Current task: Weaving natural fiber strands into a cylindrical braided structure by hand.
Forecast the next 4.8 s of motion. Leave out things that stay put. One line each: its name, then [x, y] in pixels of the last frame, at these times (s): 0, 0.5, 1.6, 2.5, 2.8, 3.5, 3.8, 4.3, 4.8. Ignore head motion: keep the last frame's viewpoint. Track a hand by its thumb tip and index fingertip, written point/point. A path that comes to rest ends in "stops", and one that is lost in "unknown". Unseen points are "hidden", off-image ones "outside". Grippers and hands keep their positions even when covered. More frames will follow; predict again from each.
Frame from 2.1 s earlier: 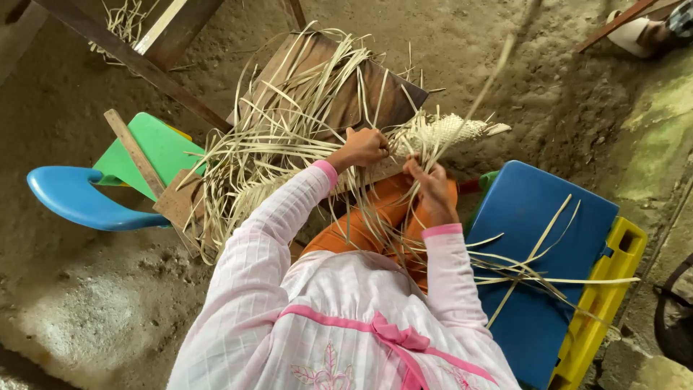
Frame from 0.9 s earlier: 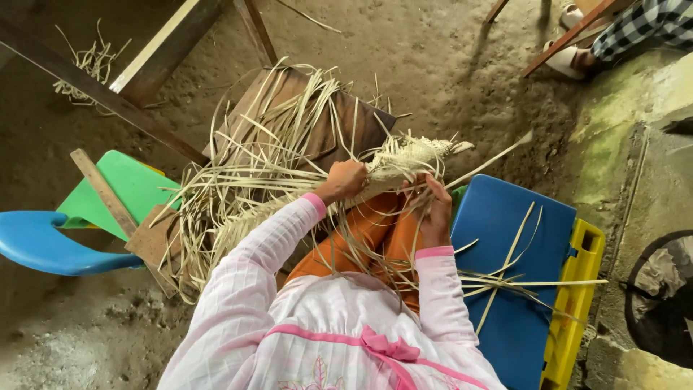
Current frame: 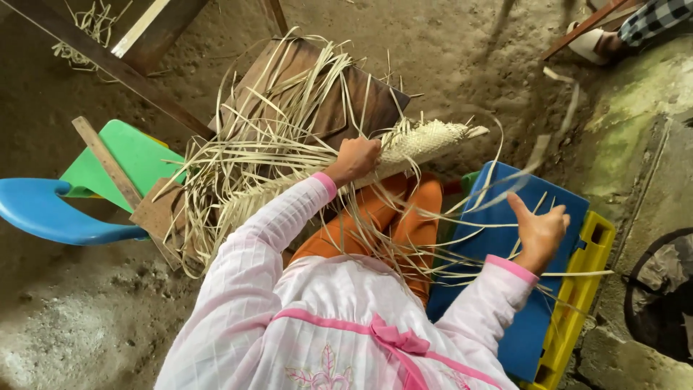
left hand: [381, 159]/[372, 157] [412, 135]/[414, 131] [390, 37]/[399, 36] [355, 72]/[334, 65] [404, 187]/[412, 173] [391, 206]/[386, 200] [386, 216]/[386, 198] [346, 169]/[353, 163] [221, 155]/[215, 148]
right hand: [509, 196]/[557, 211] [394, 160]/[406, 138] [446, 178]/[443, 181] [396, 176]/[395, 160] [377, 193]/[389, 175] [528, 234]/[534, 244] [489, 239]/[496, 238] [428, 217]/[433, 206] [407, 225]/[411, 212]

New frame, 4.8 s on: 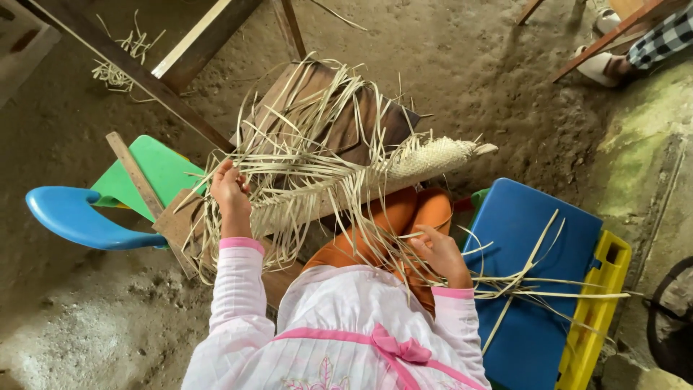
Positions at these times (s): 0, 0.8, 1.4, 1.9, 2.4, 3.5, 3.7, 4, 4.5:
long flat straw strip: [522, 276] [522, 276] [522, 276] [528, 255] [671, 167] [386, 112] [382, 116] [444, 145] [512, 185]
left hand: [234, 170]/[229, 163] [180, 122]/[170, 117] [336, 154]/[340, 137] [399, 202]/[408, 199] [434, 169]/[449, 156] [346, 37]/[358, 53] [345, 44]/[352, 62] [451, 154]/[451, 170] [520, 228]/[526, 241]
right hand: [412, 242]/[416, 229] [412, 244]/[417, 229] [552, 273]/[557, 271] [518, 247]/[523, 243] outside [441, 219]/[435, 224] [459, 239]/[456, 235] [447, 243]/[460, 215] [519, 310]/[502, 285]

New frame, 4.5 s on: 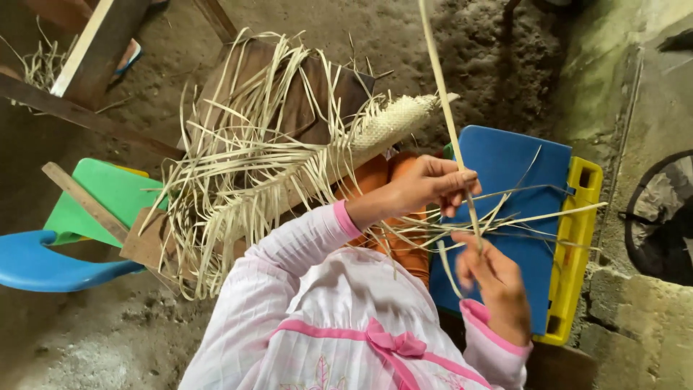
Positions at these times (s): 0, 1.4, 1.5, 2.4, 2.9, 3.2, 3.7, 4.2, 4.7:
long flat straw strip: [450, 130] [508, 201] stops
tangled bundle of straw scraps: hidden hidden hidden outside outside [267, 161] [595, 207] [547, 251] [519, 263]
left hand: [467, 174]/[476, 185] [417, 209]/[429, 171] [361, 158]/[372, 148] outside outside [264, 158]/[277, 129] [429, 216]/[457, 181] [345, 191]/[357, 170] [329, 129]/[318, 135]
right hand: [482, 256]/[465, 234] [504, 228]/[525, 228] [510, 225]/[527, 221] [410, 187]/[407, 177] [388, 192]/[387, 176] [364, 202]/[364, 112] [583, 206]/[618, 190] [539, 251]/[608, 244] [354, 154]/[353, 151]

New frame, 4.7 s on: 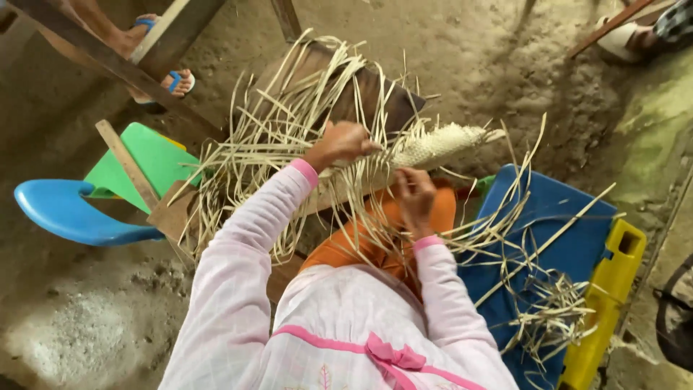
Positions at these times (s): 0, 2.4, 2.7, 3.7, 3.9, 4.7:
left hand: [379, 147]/[365, 150] [351, 139]/[349, 139] [413, 177]/[409, 180] [215, 146]/[207, 164] outside [385, 163]/[382, 161]
right hand: [398, 176]/[399, 172] [422, 155]/[423, 167] [529, 154]/[518, 165] [379, 181]/[376, 177] [379, 182]/[374, 169] [395, 169]/[394, 162]

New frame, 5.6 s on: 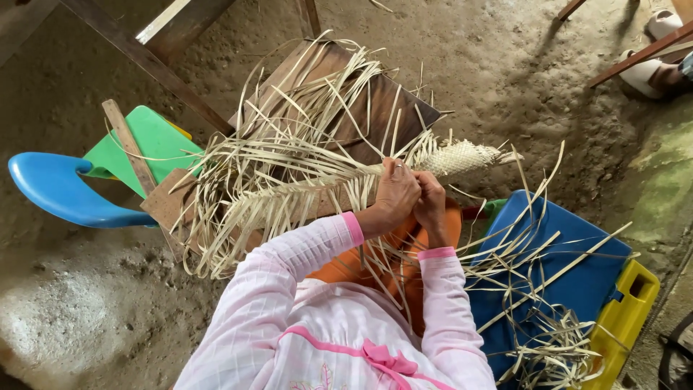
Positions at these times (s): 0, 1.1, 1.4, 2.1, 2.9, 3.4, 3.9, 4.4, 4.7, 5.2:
short straw offcut: hidden [206, 107] [156, 120] stops
left hand: [406, 184]/[402, 178] [182, 109]/[175, 108] [337, 137]/[338, 141] [381, 167]/[378, 170] [376, 164]/[379, 169] [378, 165]/[378, 171] [380, 164]/[375, 166] [384, 167]/[381, 169] stops
right hand: [404, 183]/[404, 176] [404, 181]/[406, 178] [419, 176]/[421, 170] [397, 163]/[393, 164] [389, 161]/[392, 159] [377, 180]/[377, 178] [433, 174]/[434, 169] [385, 179]/[383, 183] [388, 179]/[387, 180] [424, 151]/[424, 152]

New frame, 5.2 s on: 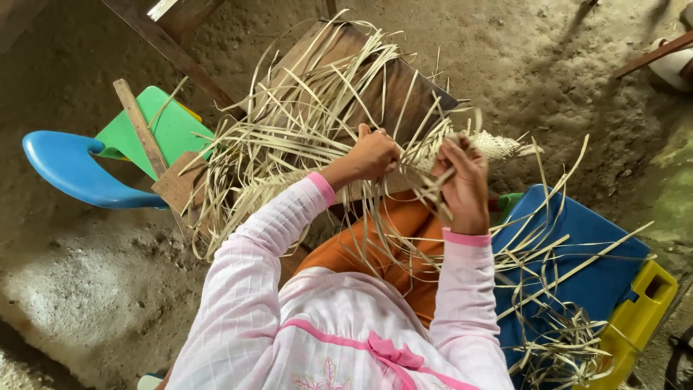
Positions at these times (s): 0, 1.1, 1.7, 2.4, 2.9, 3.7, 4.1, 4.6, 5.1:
left hand: [394, 162]/[390, 163] [402, 153]/[400, 160] [409, 158]/[407, 162] [405, 163]/[402, 169] [405, 165]/[407, 171] [404, 162]/[404, 170] [403, 162]/[401, 172] [411, 158]/[414, 162] [410, 141]/[409, 145]
right hand: [438, 141]/[438, 142] [396, 168]/[396, 172] [412, 170]/[414, 175] [419, 188]/[416, 173] [408, 177]/[409, 182] [402, 177]/[403, 177] [402, 172]/[402, 177] [417, 166]/[418, 169] [453, 134]/[455, 138]

